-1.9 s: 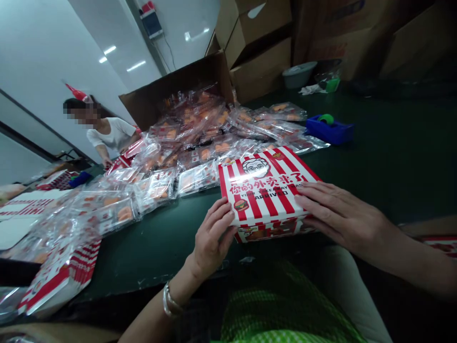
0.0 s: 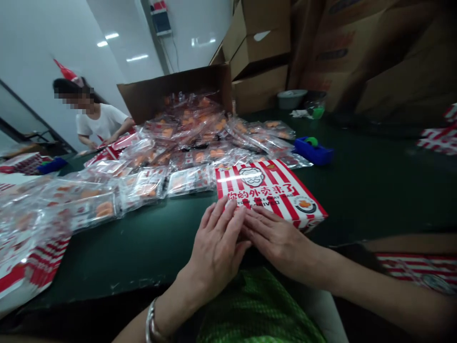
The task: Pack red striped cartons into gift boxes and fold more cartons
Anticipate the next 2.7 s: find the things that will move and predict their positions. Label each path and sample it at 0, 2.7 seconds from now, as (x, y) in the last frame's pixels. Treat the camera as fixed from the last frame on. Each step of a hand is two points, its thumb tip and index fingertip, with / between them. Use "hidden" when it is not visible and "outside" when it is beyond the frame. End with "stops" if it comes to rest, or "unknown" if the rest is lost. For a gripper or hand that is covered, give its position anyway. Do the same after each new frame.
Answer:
red striped gift box: (268, 197) (263, 187)
left hand: (240, 231)/(244, 210) (257, 215)/(266, 207)
right hand: (259, 236)/(241, 224) (338, 148)/(335, 153)

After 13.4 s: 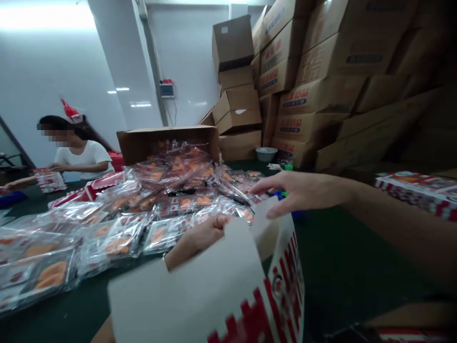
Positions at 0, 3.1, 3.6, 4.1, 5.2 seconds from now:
red striped gift box with white flaps: (225, 286) (289, 268) (298, 271) (309, 274) (294, 295)
left hand: (243, 233)/(240, 242) (286, 309)/(292, 271) unknown
right hand: (269, 210)/(251, 193) (322, 342)/(302, 287) (317, 224)/(308, 226) (324, 253)/(303, 244) (290, 270)/(271, 234)

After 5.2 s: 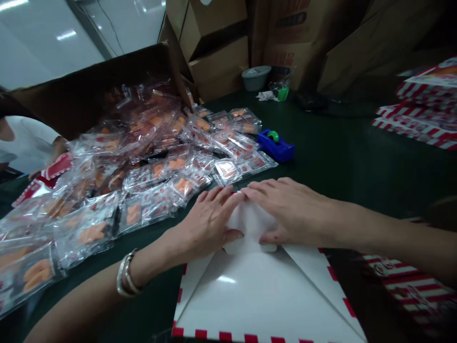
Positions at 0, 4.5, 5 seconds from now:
red striped gift box with white flaps: (261, 272) hidden (197, 214)
stack of red striped cartons: (432, 86) (443, 107) (367, 182)
left hand: (238, 234)/(246, 200) (447, 99)/(443, 100) (344, 173)/(325, 166)
right hand: (262, 240)/(243, 200) outside outside/(441, 199)

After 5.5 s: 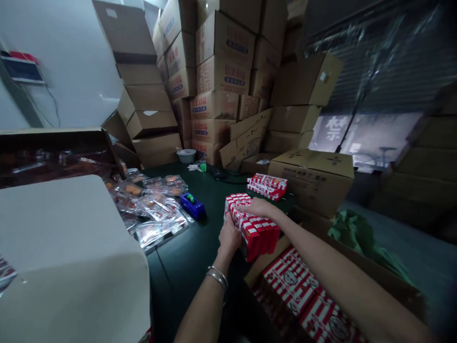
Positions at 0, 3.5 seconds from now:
red striped gift box with white flaps: (75, 281) (74, 342)
left hand: (243, 222)/(233, 212) outside

